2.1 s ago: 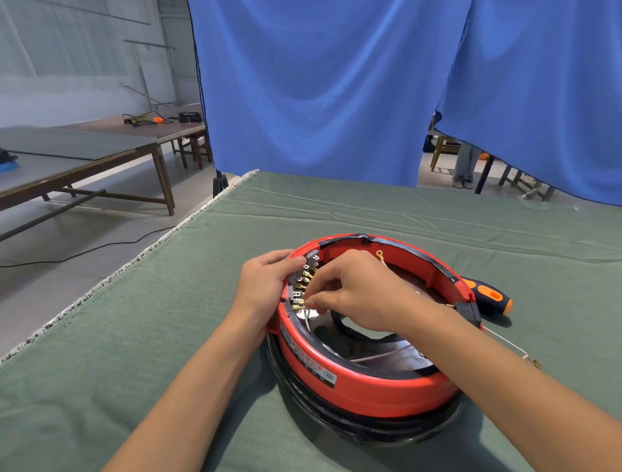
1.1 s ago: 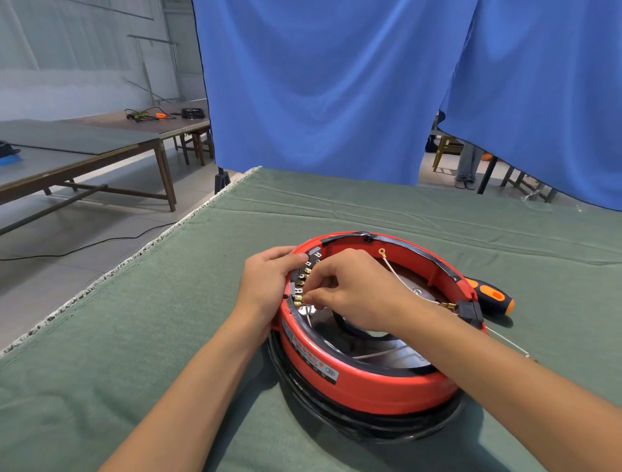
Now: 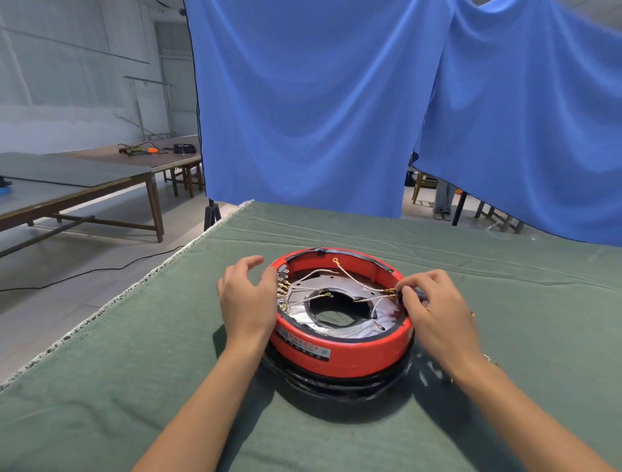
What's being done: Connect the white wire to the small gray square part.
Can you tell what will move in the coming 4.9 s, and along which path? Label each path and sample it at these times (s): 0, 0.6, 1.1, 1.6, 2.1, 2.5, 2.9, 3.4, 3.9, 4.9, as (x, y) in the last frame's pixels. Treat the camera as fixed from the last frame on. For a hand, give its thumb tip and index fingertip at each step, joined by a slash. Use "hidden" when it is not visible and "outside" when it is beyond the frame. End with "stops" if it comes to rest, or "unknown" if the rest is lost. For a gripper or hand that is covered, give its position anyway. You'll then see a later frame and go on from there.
round red and black appliance housing: (338, 323) (343, 310) (350, 305) (345, 306) stops
white wire with ring terminal: (449, 323) (449, 323) (449, 323) (451, 323) (446, 323) (443, 310) (455, 273) (473, 278) (489, 269) (476, 295)
left hand: (271, 266)/(267, 258) (390, 299)/(368, 320) (379, 288)/(363, 315) (374, 292)/(358, 318) (365, 292)/(352, 315) (366, 291)/(353, 315) (374, 277)/(370, 285) (392, 286)/(397, 290) (404, 296)/(397, 312) (395, 289)/(402, 308)
right hand: (405, 288)/(395, 292) (414, 290)/(408, 288) (429, 332)/(439, 335) (434, 322)/(440, 327) (435, 309)/(438, 317) (437, 312)/(436, 322) (425, 286)/(423, 288) (414, 288)/(411, 290) (419, 285)/(416, 288) (399, 298)/(397, 295)

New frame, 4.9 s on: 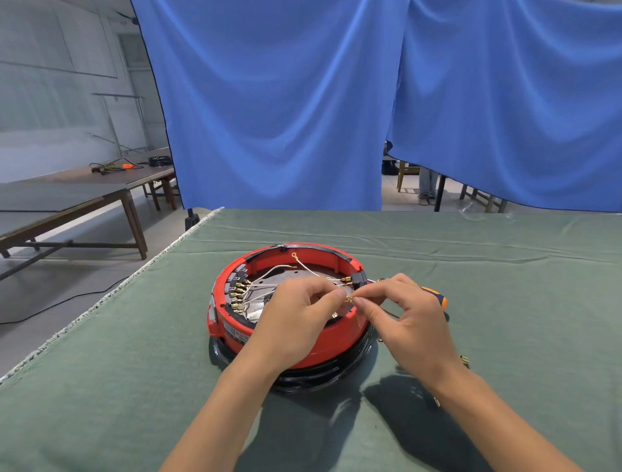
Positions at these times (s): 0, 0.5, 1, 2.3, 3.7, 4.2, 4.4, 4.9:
round red and black appliance housing: (292, 315) (292, 315) (292, 315) (313, 339) stops
white wire with ring terminal: (374, 306) (366, 307) (347, 309) (289, 301) (282, 303) (278, 302) stops
left hand: (346, 291)/(354, 310) (353, 294)/(356, 305) (339, 287)/(343, 313) (247, 280)/(251, 268) stops
right hand: (353, 299)/(350, 297) (350, 295)/(358, 319) (339, 301)/(342, 311) (274, 285)/(269, 298) (266, 288)/(259, 297) (260, 291)/(257, 300) (261, 290)/(257, 300) (251, 293)/(261, 302)

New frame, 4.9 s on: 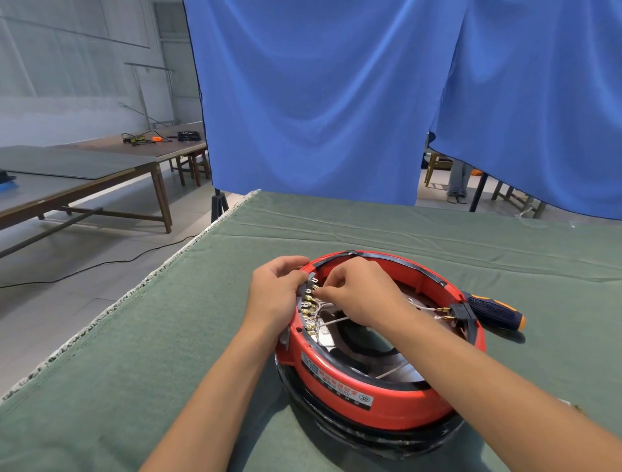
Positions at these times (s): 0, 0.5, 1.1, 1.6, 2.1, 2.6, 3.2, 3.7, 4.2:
round red and black appliance housing: (377, 350) (377, 351) (378, 352) (376, 351) (378, 357) (368, 335) (364, 335) stops
white wire with ring terminal: (335, 305) (334, 306) (331, 306) (330, 301) (343, 299) (353, 296) (375, 298) stops
white wire with three brass connectors: (570, 405) (570, 405) (570, 405) (570, 405) (570, 405) (570, 405) (570, 405) (610, 445) outside
left hand: (304, 275)/(311, 261) (303, 277)/(307, 263) (304, 269)/(301, 267) (303, 270)/(303, 268) (306, 277)/(306, 271) (299, 284)/(294, 264) (363, 297)/(360, 314) (362, 299)/(362, 318) (365, 303)/(365, 321)
right hand: (309, 289)/(321, 300) (311, 283)/(317, 291) (313, 285)/(320, 294) (312, 283)/(319, 293) (334, 265)/(322, 263) (399, 287)/(394, 298) (463, 279)/(464, 291) (481, 370)/(483, 376) (480, 291)/(488, 304)

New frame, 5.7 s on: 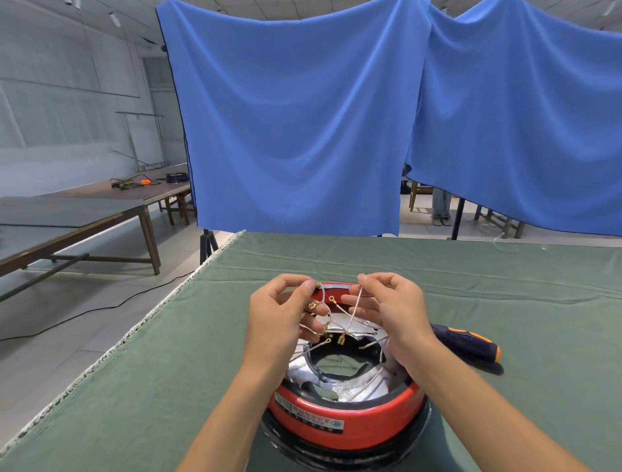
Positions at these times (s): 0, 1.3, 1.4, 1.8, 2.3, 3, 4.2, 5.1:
white wire with three brass connectors: (345, 326) (329, 298) (322, 303) (310, 312) (326, 304) (308, 322) (290, 329) (292, 328)
left hand: (310, 280)/(315, 286) (285, 267)/(311, 295) (297, 271)/(318, 298) (298, 295)/(307, 290) (308, 301)/(319, 300) (261, 304)/(267, 295) (271, 308)/(281, 301) (268, 308)/(281, 302)
right hand: (359, 276)/(361, 280) (316, 301)/(310, 302) (317, 303)/(307, 294) (336, 305)/(315, 307) (334, 286)/(331, 283) (301, 308)/(307, 317) (288, 325)/(292, 333) (285, 324)/(296, 331)

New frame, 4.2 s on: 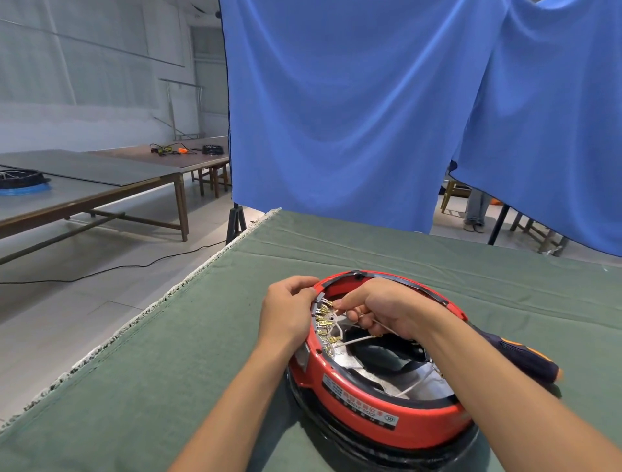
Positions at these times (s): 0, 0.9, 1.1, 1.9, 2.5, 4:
white wire with three brass connectors: (342, 312) (345, 312) (346, 312) (341, 310) (339, 314) (343, 327)

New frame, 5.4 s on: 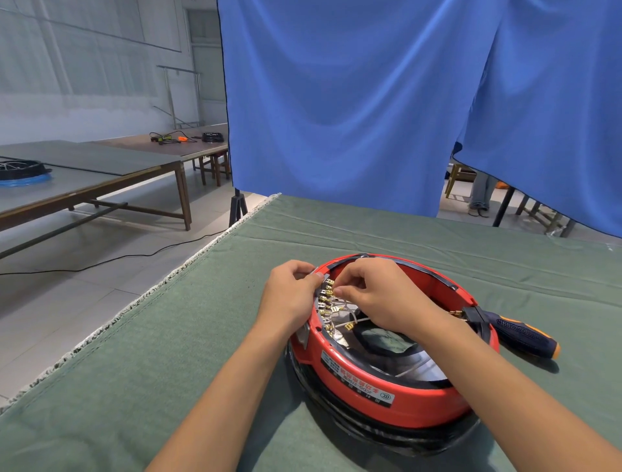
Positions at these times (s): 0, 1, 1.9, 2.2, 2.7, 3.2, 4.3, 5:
white wire with three brass connectors: (342, 308) (339, 308) (335, 309) (337, 310) (339, 310) (338, 311) (337, 311) (350, 320)
left hand: (322, 270)/(322, 269) (322, 270)/(319, 268) (312, 265)/(314, 273) (312, 268)/(316, 278) (313, 261)/(309, 278) (314, 265)/(294, 301) (315, 264)/(312, 281) (332, 270)/(325, 281)
right hand: (330, 285)/(329, 289) (330, 285)/(329, 291) (322, 291)/(326, 294) (326, 291)/(328, 294) (323, 291)/(327, 294) (322, 289)/(327, 292) (330, 290)/(330, 292) (340, 310)/(337, 309)

